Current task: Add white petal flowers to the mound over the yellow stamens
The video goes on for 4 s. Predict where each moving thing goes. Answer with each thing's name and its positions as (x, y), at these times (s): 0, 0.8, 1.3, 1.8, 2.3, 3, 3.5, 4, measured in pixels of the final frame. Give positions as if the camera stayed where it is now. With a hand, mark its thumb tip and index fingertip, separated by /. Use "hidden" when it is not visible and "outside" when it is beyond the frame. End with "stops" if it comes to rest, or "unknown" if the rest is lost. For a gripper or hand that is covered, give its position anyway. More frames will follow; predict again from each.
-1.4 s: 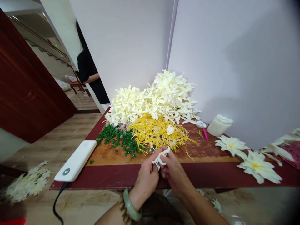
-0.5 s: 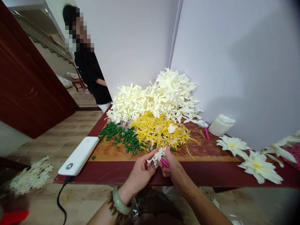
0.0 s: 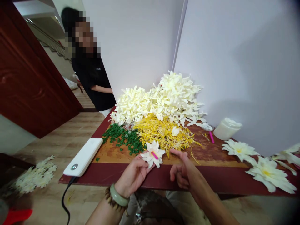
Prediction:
white layered artificial flower: (153, 154) (158, 156) (161, 159) (161, 155) (165, 161) stops
short pink tube tool: (155, 156) (163, 163) hidden hidden hidden hidden hidden hidden
left hand: (149, 166)/(152, 151) (157, 167)/(158, 149) (161, 153)/(166, 151) (163, 157)/(164, 154) (167, 160)/(166, 162) stops
right hand: (178, 151)/(168, 150) (163, 165)/(166, 147) (162, 164)/(164, 147) (161, 164)/(164, 146) (212, 138)/(212, 134) (217, 134)/(215, 134) stops

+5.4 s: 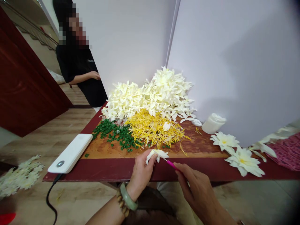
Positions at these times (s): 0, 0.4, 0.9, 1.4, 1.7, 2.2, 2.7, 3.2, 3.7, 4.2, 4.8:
pink-handled needle tool: (171, 164) (170, 164) (168, 164) (170, 168) (181, 169) (174, 168) (176, 167) (181, 164) (205, 127) (201, 129) (201, 129)
right hand: (180, 173)/(173, 166) (178, 173)/(172, 167) (179, 175)/(171, 166) (177, 173)/(174, 174) (187, 177)/(184, 175) (179, 172)/(175, 172) (181, 171)/(177, 172) (186, 168)/(183, 167) (207, 128)/(206, 130) (191, 135)/(190, 131) (158, 157)/(156, 153)

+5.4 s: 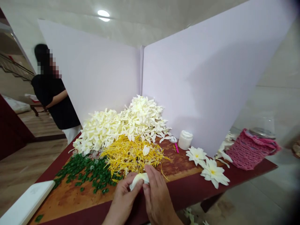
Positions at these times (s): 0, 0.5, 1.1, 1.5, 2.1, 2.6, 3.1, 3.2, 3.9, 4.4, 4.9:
white layered artificial flower: (140, 179) (140, 177) (138, 172) (138, 175) (145, 166) (150, 167) (151, 167) (150, 169) (146, 177) stops
white petal piece: hidden hidden hidden hidden hidden hidden (120, 132) (119, 139) (132, 159) stops
left hand: (143, 181)/(147, 180) (142, 175)/(145, 180) (139, 173)/(141, 171) (139, 173)/(139, 168) (141, 174)/(142, 168) (130, 132)/(130, 131) (120, 132)/(119, 132) (120, 140)/(119, 138) (133, 163)/(132, 158) (134, 164)/(133, 158) (135, 164)/(134, 157)
right hand: (146, 186)/(147, 167) (143, 180)/(140, 168) (139, 176)/(136, 166) (137, 185)/(139, 167) (146, 167)/(147, 160) (151, 171)/(150, 164) (151, 164)/(145, 163) (150, 166)/(144, 165) (147, 174)/(143, 172) (145, 172)/(143, 177) (145, 173)/(143, 179)

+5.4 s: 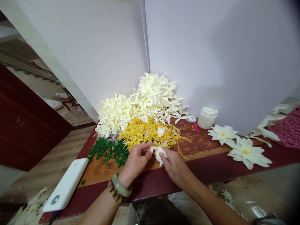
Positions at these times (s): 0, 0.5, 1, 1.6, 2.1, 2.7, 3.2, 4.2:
white layered artificial flower: (160, 156) (160, 157) (163, 158) (162, 157) (164, 159) (160, 159) (161, 167) (159, 156)
white petal piece: (154, 149) (157, 151) (162, 152) (159, 153) (162, 156) hidden hidden hidden
left hand: (155, 151)/(156, 144) (158, 156)/(157, 146) (160, 161)/(162, 151) (156, 151)/(155, 150) (162, 156)/(162, 155) (158, 157)/(157, 154) (159, 166)/(158, 162) (103, 170)/(104, 163)
right hand: (161, 153)/(158, 156) (161, 154)/(157, 157) (163, 155)/(158, 157) (163, 158)/(156, 157) (163, 161)/(158, 156) (165, 162)/(165, 155) (165, 172)/(160, 162) (160, 163)/(157, 158)

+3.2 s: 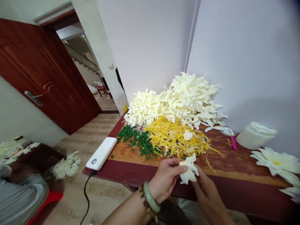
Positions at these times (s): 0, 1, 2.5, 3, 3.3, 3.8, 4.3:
white layered artificial flower: (189, 169) (185, 159) (179, 162) (180, 162) (178, 163) (179, 163) (175, 157)
short pink tube tool: hidden hidden hidden hidden hidden (189, 170) (183, 164)
small green plastic calyx: hidden (128, 151) (164, 150) (172, 155) (171, 158) hidden hidden
left hand: (189, 168)/(187, 163) (129, 152)/(130, 147) (162, 150)/(164, 146) (170, 155)/(173, 153) (173, 158)/(172, 157) (176, 159)/(177, 159) (173, 153)/(179, 150)
right hand: (191, 176)/(186, 165) (186, 166)/(182, 160) (184, 165)/(181, 169) (184, 166)/(180, 169) (183, 170)/(179, 170) (185, 169)/(181, 171) (182, 165)/(179, 164)

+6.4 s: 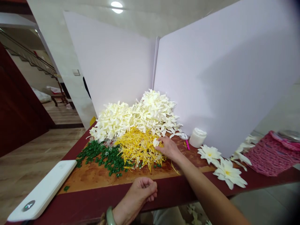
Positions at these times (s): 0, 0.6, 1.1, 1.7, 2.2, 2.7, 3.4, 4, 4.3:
short pink tube tool: hidden (163, 133) (160, 136) (157, 139) (169, 132) (179, 127) hidden hidden hidden
white three-lobed petal piece: (156, 142) (152, 134) (144, 136) (146, 141) (140, 139) stops
left hand: (159, 184)/(157, 193) (150, 136)/(148, 133) (144, 138)/(143, 138) (148, 141)/(148, 138) (143, 140)/(141, 139) (144, 138)/(142, 139) (141, 136)/(139, 141) (141, 135)/(139, 133) (140, 134)/(138, 134)
right hand: (157, 146)/(157, 141) (156, 135)/(156, 136) (150, 133)/(148, 136) (149, 137)/(150, 143) (170, 124)/(168, 125) (172, 124)/(171, 125) (169, 142)/(169, 144) (168, 139)/(169, 137) (170, 134)/(169, 135)

